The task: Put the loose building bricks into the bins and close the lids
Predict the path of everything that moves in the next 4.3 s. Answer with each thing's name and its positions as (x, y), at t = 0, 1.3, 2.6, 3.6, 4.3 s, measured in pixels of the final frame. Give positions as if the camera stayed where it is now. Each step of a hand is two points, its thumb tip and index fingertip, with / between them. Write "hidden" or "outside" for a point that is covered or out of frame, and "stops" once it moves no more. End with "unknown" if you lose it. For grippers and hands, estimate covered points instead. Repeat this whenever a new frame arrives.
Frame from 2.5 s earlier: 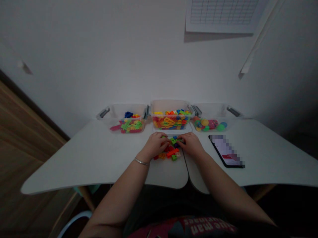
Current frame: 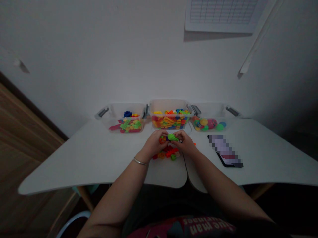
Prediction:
lime green brick: (173, 138) (184, 113) (176, 112) stops
purple brick: (165, 138) (164, 135) (165, 136) (166, 136) (185, 115)
left hand: (166, 142)/(167, 135) (163, 138)/(163, 133) (163, 138)/(163, 134) (165, 139)/(165, 133) (159, 135)/(160, 131)
right hand: (171, 142)/(176, 137) (186, 114)/(187, 114) (176, 121)/(177, 115) (168, 139)/(167, 136) (186, 117)/(184, 114)

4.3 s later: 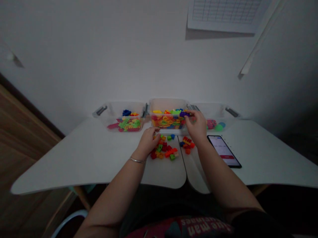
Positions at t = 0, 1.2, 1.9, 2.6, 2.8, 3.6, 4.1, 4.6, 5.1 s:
long bright orange brick: (170, 152) (170, 152) (170, 151) (172, 146) (172, 146) (172, 140) (171, 133) (186, 111) (182, 112)
left hand: (158, 134)/(159, 130) (157, 137)/(159, 134) (158, 137)/(160, 135) (159, 138)/(161, 136) (158, 138)/(161, 137) (167, 144)/(168, 140) (163, 138)/(164, 132) (155, 135)/(158, 134) (156, 136)/(158, 134)
right hand: (186, 116)/(184, 113) (179, 123)/(179, 113) (171, 151)/(168, 147) (174, 144)/(173, 141) (174, 145)/(173, 143) (174, 143)/(173, 140) (175, 134)/(174, 132) (188, 113)/(183, 111) (180, 120)/(179, 114)

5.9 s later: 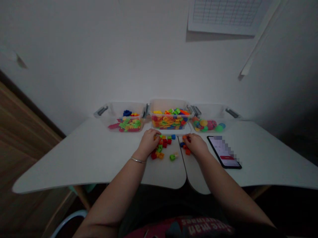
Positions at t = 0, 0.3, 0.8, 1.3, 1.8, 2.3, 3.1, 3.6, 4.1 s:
orange brick: (186, 139) (186, 138) (186, 138) (186, 113) (181, 111) (185, 111) stops
right hand: (185, 138)/(185, 138) (183, 137)/(183, 138) (182, 136)/(183, 137) (187, 116)/(184, 114) (175, 119)/(174, 116) (179, 124)/(176, 118) (174, 140)/(171, 137) stops

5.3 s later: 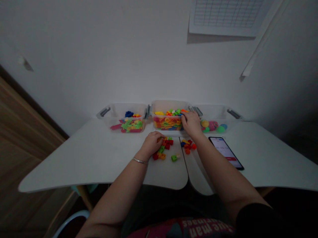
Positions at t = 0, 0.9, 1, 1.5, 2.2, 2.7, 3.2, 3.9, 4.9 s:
flat yellow brick: (185, 140) (185, 140) (185, 140) (183, 139) (179, 134) (171, 139) (171, 140) (166, 135) (166, 135)
flat dark purple brick: hidden hidden hidden hidden (183, 135) (176, 138) (176, 137) (186, 117) hidden
left hand: (162, 139)/(165, 138) (163, 139)/(165, 139) (163, 139)/(165, 139) (164, 139)/(166, 139) (166, 139)/(169, 135) (169, 141)/(171, 138) (167, 141)/(170, 139) (165, 136)/(164, 131) (163, 137)/(163, 128)
right hand: (182, 116)/(180, 114) (184, 134)/(182, 134) (185, 139)/(182, 138) (184, 140)/(182, 141) (179, 135)/(178, 135) (172, 141)/(172, 136) (175, 141)/(173, 136) (189, 120)/(189, 119) (177, 124)/(178, 114)

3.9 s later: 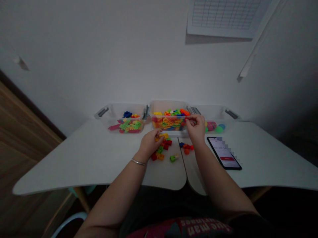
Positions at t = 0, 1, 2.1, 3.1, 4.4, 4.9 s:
flat yellow brick: (163, 136) (164, 136) (166, 137) (176, 113) hidden hidden
left hand: (162, 137)/(162, 131) (161, 138)/(161, 128) (165, 138)/(165, 135) (156, 139)/(158, 136) (158, 140)/(158, 142) (159, 138)/(159, 136)
right hand: (187, 120)/(187, 120) (175, 125)/(176, 114) (169, 139)/(169, 137) (180, 116)/(177, 115) (174, 125)/(174, 114) (174, 126)/(174, 113)

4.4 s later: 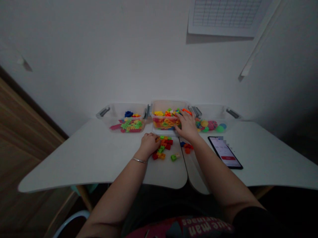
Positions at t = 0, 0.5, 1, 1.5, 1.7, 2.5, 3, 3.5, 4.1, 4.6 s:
small yellow-orange brick: hidden (157, 136) (161, 133) (163, 134) (165, 135) (179, 116) hidden hidden hidden hidden
left hand: (159, 139)/(159, 141) (160, 137)/(160, 136) (162, 135)/(161, 132) (163, 135)/(160, 131) (163, 133)/(160, 130) (160, 138)/(161, 136) (161, 140)/(163, 136) stops
right hand: (175, 125)/(175, 114) (175, 126)/(175, 113) (165, 137)/(164, 129) (163, 141)/(161, 132) (164, 139)/(162, 133) (178, 118)/(179, 114) (177, 126)/(174, 120) (169, 144)/(163, 141) (168, 142)/(165, 139) (167, 141)/(165, 136)

